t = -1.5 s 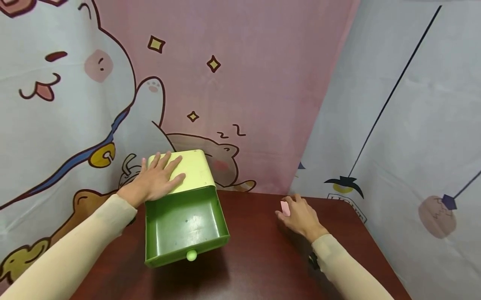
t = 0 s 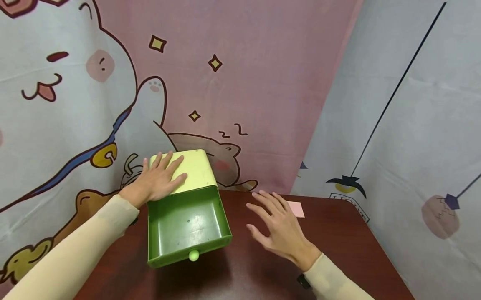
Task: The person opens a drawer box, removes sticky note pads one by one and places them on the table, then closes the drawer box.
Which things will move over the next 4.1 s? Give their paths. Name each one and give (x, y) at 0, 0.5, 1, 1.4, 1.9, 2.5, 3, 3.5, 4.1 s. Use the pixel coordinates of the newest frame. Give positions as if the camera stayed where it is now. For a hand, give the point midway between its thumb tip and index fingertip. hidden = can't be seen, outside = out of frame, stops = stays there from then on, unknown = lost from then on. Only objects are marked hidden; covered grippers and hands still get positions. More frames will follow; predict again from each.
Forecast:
green plastic drawer with round knob: (189, 227) (189, 227) (189, 227) (189, 227) (189, 227) (188, 229) (187, 227) (185, 222) (185, 217)
right hand: (252, 215) (240, 225) (223, 238) (210, 247) (198, 256) (194, 253) (194, 249) (192, 238) (191, 227)

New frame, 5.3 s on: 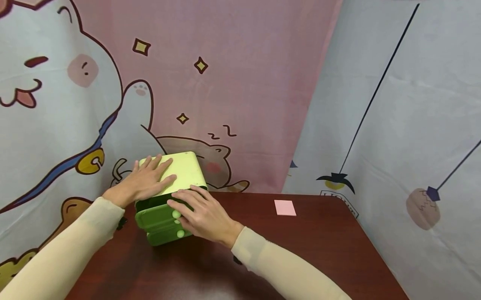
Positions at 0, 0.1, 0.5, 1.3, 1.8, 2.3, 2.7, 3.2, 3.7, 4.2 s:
right hand: (178, 209) (178, 209) (177, 205) (176, 199) (176, 203) (182, 216) (184, 227) (181, 232) (180, 225) (179, 224)

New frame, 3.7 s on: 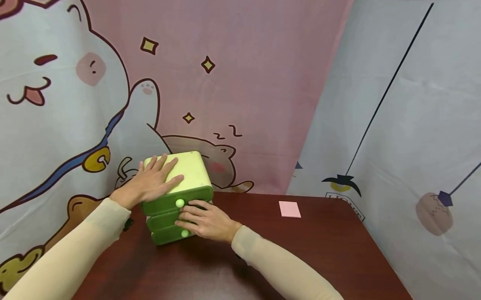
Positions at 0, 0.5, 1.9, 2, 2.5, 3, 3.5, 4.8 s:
green plastic drawer with round knob: (178, 219) (178, 219) (180, 227) (180, 228) (181, 232) (181, 235) (182, 239) (183, 243)
right hand: (185, 225) (184, 224) (185, 242) (185, 243) (185, 252) (186, 261) (187, 269) (190, 280)

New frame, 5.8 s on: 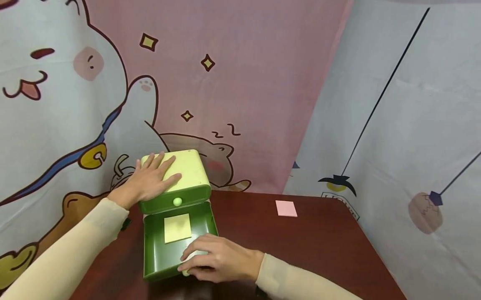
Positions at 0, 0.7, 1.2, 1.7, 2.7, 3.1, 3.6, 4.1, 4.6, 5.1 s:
yellow sticky note pad: (177, 228) (177, 228) (177, 228) (177, 228) (179, 233) (180, 234) (177, 239) (181, 239) (186, 239) (197, 241)
right hand: (189, 272) (184, 247) (182, 242) (180, 243) (177, 243) (178, 243) (176, 246) (177, 246) (179, 241) (183, 238)

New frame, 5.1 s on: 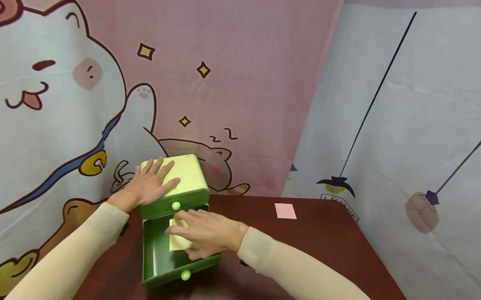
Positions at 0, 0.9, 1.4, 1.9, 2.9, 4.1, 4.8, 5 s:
yellow sticky note pad: (181, 236) (196, 234) (205, 234) (215, 235) (236, 228) (273, 220) (286, 223) (288, 224)
right hand: (182, 242) (195, 241) (204, 239) (213, 238) (239, 232) (276, 222) (289, 224) (291, 226)

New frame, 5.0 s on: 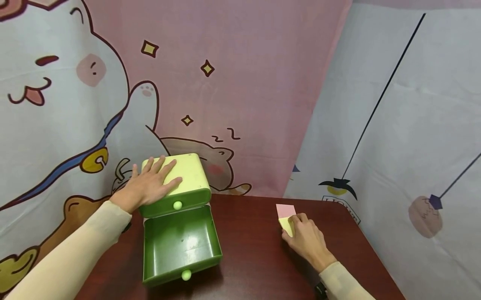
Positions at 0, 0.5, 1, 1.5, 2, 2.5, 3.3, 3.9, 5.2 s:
right hand: (293, 227) (292, 229) (292, 231) (290, 230) (290, 229) (290, 230) (290, 227) (287, 224) (263, 224)

